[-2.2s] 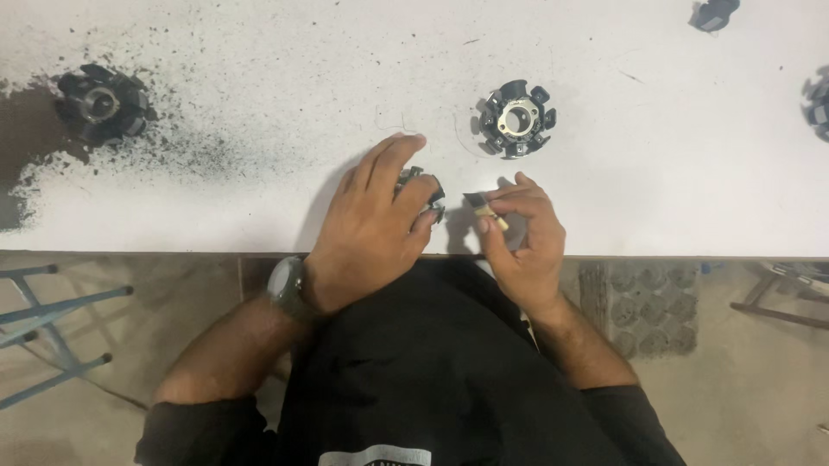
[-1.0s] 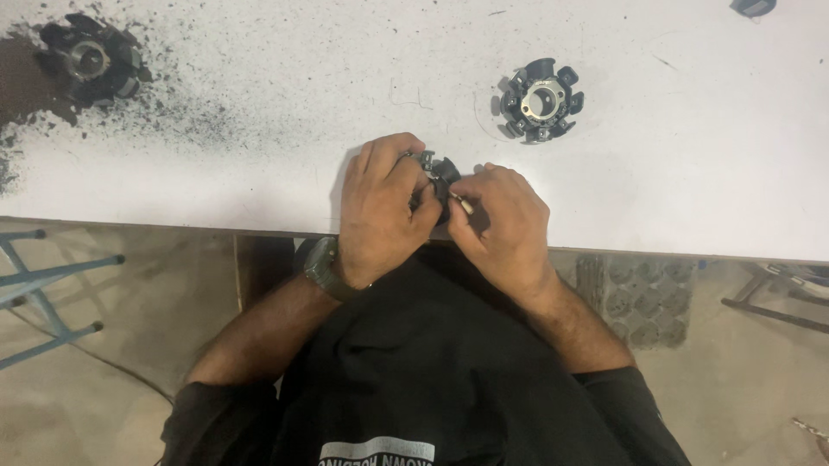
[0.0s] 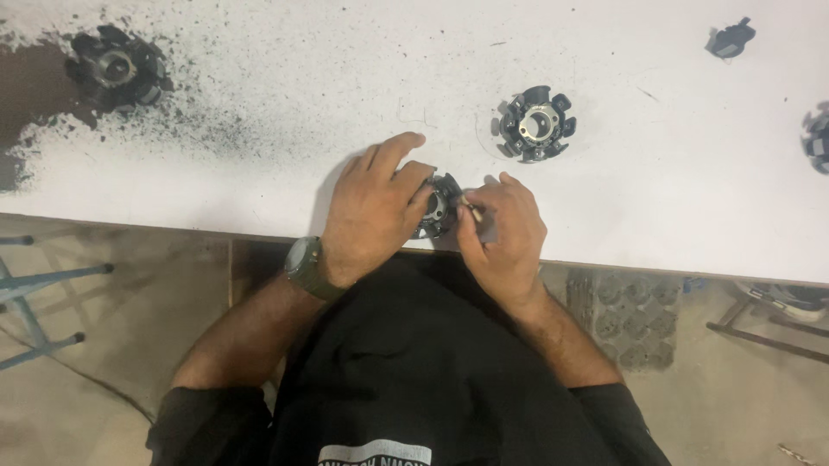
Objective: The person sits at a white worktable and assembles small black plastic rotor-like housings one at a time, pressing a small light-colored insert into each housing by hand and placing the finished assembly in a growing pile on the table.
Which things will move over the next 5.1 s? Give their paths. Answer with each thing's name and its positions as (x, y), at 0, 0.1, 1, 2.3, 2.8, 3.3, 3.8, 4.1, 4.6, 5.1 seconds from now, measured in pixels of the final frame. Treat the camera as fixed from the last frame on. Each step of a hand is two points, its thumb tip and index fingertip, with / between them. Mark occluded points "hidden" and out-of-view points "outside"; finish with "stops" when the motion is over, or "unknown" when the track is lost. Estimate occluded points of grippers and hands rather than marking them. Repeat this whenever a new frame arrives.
small blade tool with cream taped handle: (473, 211) (462, 209) (396, 174) (441, 147) (430, 141) (429, 166) (324, 230) (306, 241) (306, 247) (270, 260)
black rotor-like housing with metal hub: (429, 205) (417, 202) (384, 173) (441, 148) (451, 123) (421, 172) stops
black rotor-like housing with metal hub: (114, 69) (114, 69) (114, 69) (101, 45) (325, 101) (348, 181) (360, 211) (361, 218) (355, 225) (343, 224)
left hand: (425, 192)/(425, 172) (411, 186)/(410, 173) (351, 154)/(348, 143) (86, 36)/outside (260, 145)/outside (276, 211)/(251, 118) (286, 223)/(281, 198) (275, 229)/(268, 211) (280, 242)/(273, 230) (253, 239)/(242, 241)
right hand: (465, 205)/(473, 196) (453, 205)/(459, 196) (390, 174)/(389, 159) (436, 144)/(438, 133) (428, 151)/(435, 138) (424, 173)/(433, 165) (316, 229)/(313, 216) (304, 239)/(296, 225) (303, 247)/(295, 232) (266, 257)/(259, 245)

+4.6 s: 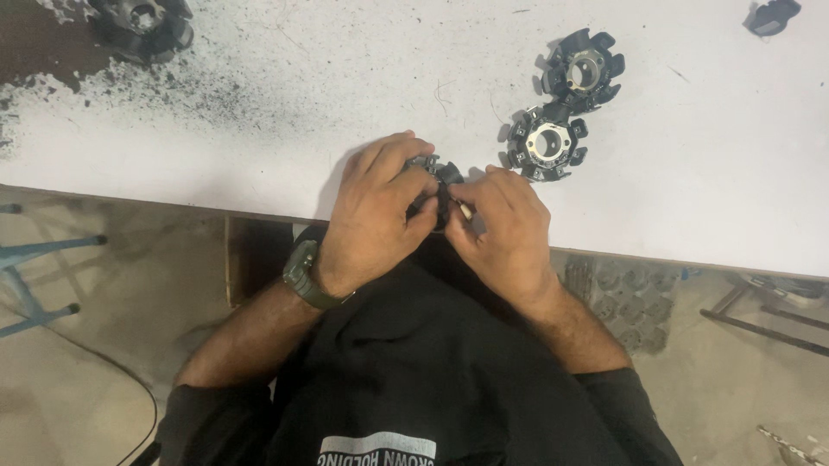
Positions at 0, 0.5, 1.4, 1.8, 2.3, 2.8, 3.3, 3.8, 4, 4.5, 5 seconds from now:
small blade tool with cream taped handle: (462, 207) (439, 218) (468, 229) (460, 224) (457, 222) (469, 216) (493, 198) (628, 158) (644, 153) (548, 212) (503, 216)
black rotor-like housing with metal hub: (429, 193) (407, 195) (408, 212) (413, 213) (427, 208) (441, 200) (468, 193) (603, 154) (610, 153) stops
black rotor-like housing with metal hub: (143, 18) (143, 18) (143, 18) (143, 18) (143, 18) (143, 18) (143, 18) (281, 82) (368, 120) (477, 199) (468, 197)
left hand: (431, 202)/(429, 190) (403, 198)/(397, 199) (422, 201)/(424, 185) (406, 213)/(409, 202) (415, 191)/(417, 183) (422, 194)/(418, 186) (437, 205)/(435, 198) (311, 149)/(219, 18) (397, 165)/(381, 51) (488, 221)/(500, 187) (465, 199)/(467, 182)
right hand: (453, 207)/(459, 191) (429, 215)/(436, 203) (459, 228)/(470, 219) (450, 219)/(459, 209) (446, 217)/(455, 210) (457, 208)/(465, 201) (489, 191)/(493, 185) (619, 160)/(634, 157) (642, 161)/(657, 156) (544, 217)/(562, 211) (492, 213)/(503, 202)

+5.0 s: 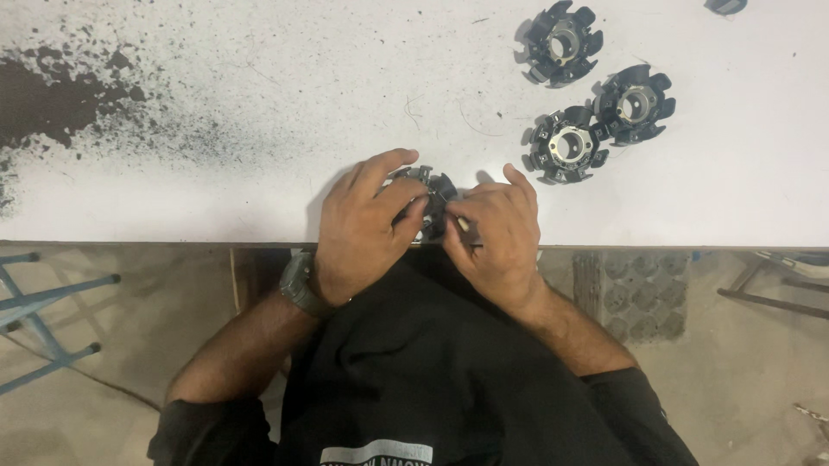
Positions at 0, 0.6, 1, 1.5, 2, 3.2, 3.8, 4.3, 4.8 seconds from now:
small blade tool with cream taped handle: (459, 219) (464, 214) (458, 215) (468, 210) (472, 208) (460, 217) (459, 213) (443, 214) (550, 171)
black rotor-like housing with metal hub: (421, 203) (426, 198) (424, 196) (422, 208) (430, 214) (434, 212) (429, 212) (427, 204) (528, 171)
left hand: (419, 206)/(418, 189) (426, 200)/(420, 196) (422, 196)/(420, 188) (424, 204)/(412, 181) (422, 200)/(425, 184) (415, 207)/(414, 195) (407, 215)/(402, 200) (407, 215)/(401, 197) (76, 48)/outside
right hand: (449, 216)/(454, 205) (453, 213)/(459, 200) (449, 208)/(451, 201) (460, 204)/(467, 196) (463, 208)/(471, 199) (448, 214)/(453, 205) (452, 210)/(457, 199) (437, 211)/(436, 205) (541, 171)/(551, 161)

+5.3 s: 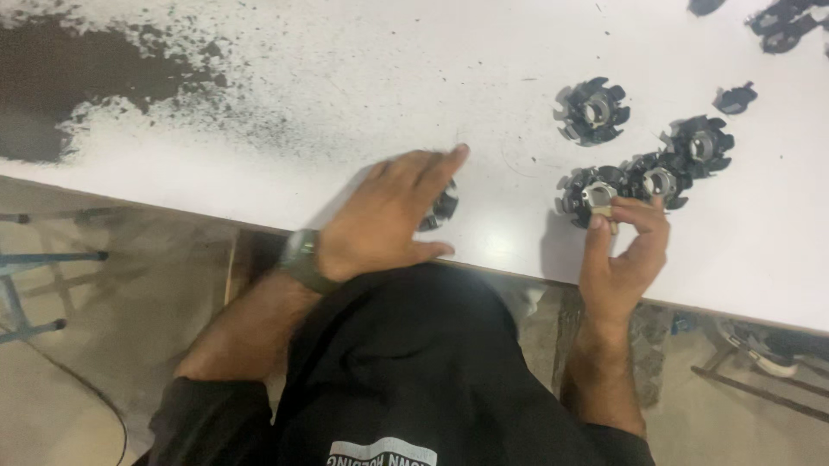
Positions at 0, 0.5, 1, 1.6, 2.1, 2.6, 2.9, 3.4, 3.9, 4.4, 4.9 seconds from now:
small blade tool with cream taped handle: (602, 211) (511, 245) (497, 230) (493, 241) (487, 243) (487, 236) (488, 236) (481, 236) (488, 234) stops
black rotor-like housing with metal hub: (425, 201) (464, 228) (462, 220) (457, 219) (455, 222) (453, 224) (453, 222) (451, 222) (441, 226) stops
left hand: (446, 251)/(456, 139) (468, 243)/(462, 220) (435, 247)/(441, 223) (460, 221)/(462, 209) (458, 223)/(456, 214) (463, 227)/(458, 218) (457, 222)/(452, 219) (450, 220)/(443, 219) (446, 227)/(437, 206) (441, 212)/(443, 199) (448, 210)/(449, 198)
right hand: (599, 217)/(615, 213) (503, 245)/(515, 239) (488, 230)/(500, 220) (482, 237)/(491, 227) (476, 237)/(485, 227) (480, 235)/(487, 225) (479, 233)/(487, 223) (473, 229)/(477, 222) (478, 229)/(488, 221) stops

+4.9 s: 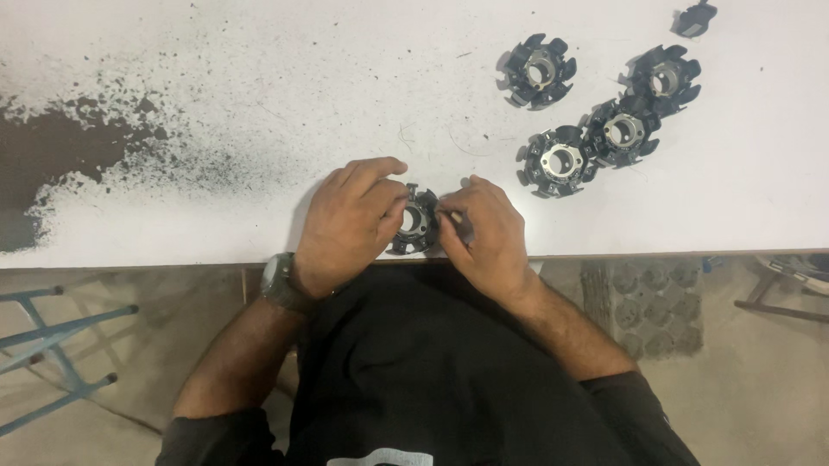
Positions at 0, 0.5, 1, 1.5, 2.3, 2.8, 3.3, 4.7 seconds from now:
small blade tool with cream taped handle: (452, 216) (455, 223) (450, 225) (443, 212) (494, 180) (459, 229) (445, 228) (432, 291)
black rotor-like housing with metal hub: (408, 219) (423, 222) (425, 221) (428, 219) (497, 96) stops
black rotor-like housing with metal hub: hidden (137, 116) (137, 116) (137, 116) (320, 175) (413, 216) (406, 215) (401, 236)
left hand: (404, 206)/(403, 194) (407, 211)/(406, 201) (401, 219)/(400, 207) (404, 232)/(400, 221) (352, 208)/(304, 109) (421, 226)/(407, 194) (409, 221)/(405, 210) (413, 236)/(435, 194)
right hand: (440, 216)/(445, 207) (446, 221)/(449, 211) (439, 226)/(440, 215) (441, 221)/(436, 214) (492, 191)/(501, 180) (455, 232)/(462, 221) (435, 228)/(434, 214) (433, 298)/(438, 300)

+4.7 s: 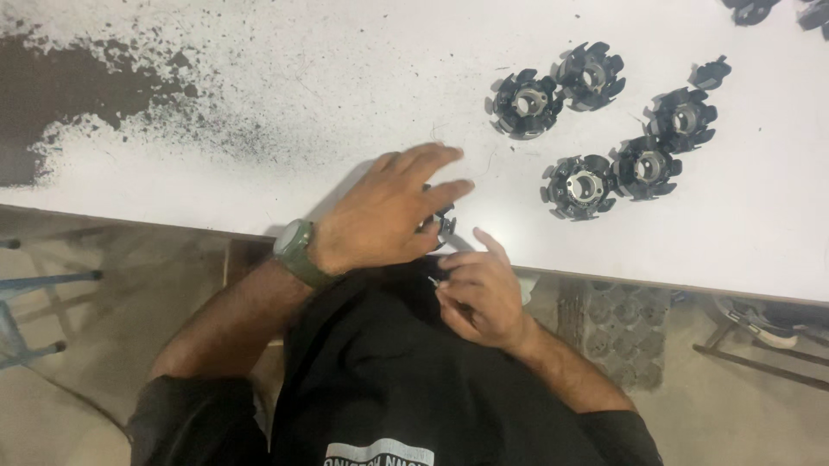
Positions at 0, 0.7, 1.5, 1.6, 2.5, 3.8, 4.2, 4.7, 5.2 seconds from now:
small blade tool with cream taped handle: (438, 283) (454, 235) (449, 235) (451, 238) (506, 220) (500, 223) stops
black rotor-like housing with metal hub: (582, 188) (582, 188) (582, 188) (582, 188) (582, 188) (747, 113) (540, 140) (454, 186) hidden
black rotor-like housing with metal hub: (422, 220) (427, 225) (432, 225) (433, 227) (436, 231) (615, 94) (233, 121) (340, 151) hidden
left hand: (431, 224)/(461, 185) (414, 228)/(418, 214) (411, 219)/(411, 209) (412, 222)/(412, 210) (454, 271)/(438, 182) (601, 145)/(641, 68) (278, 151)/(238, 86) (351, 179)/(340, 113) (749, 272)/outside
right hand: (440, 289)/(448, 290) (449, 233)/(457, 223) (442, 233)/(445, 221) (442, 233)/(447, 225) (511, 231)/(532, 218) (679, 124)/(729, 112) (511, 175)/(532, 149) (440, 230)/(453, 190) outside

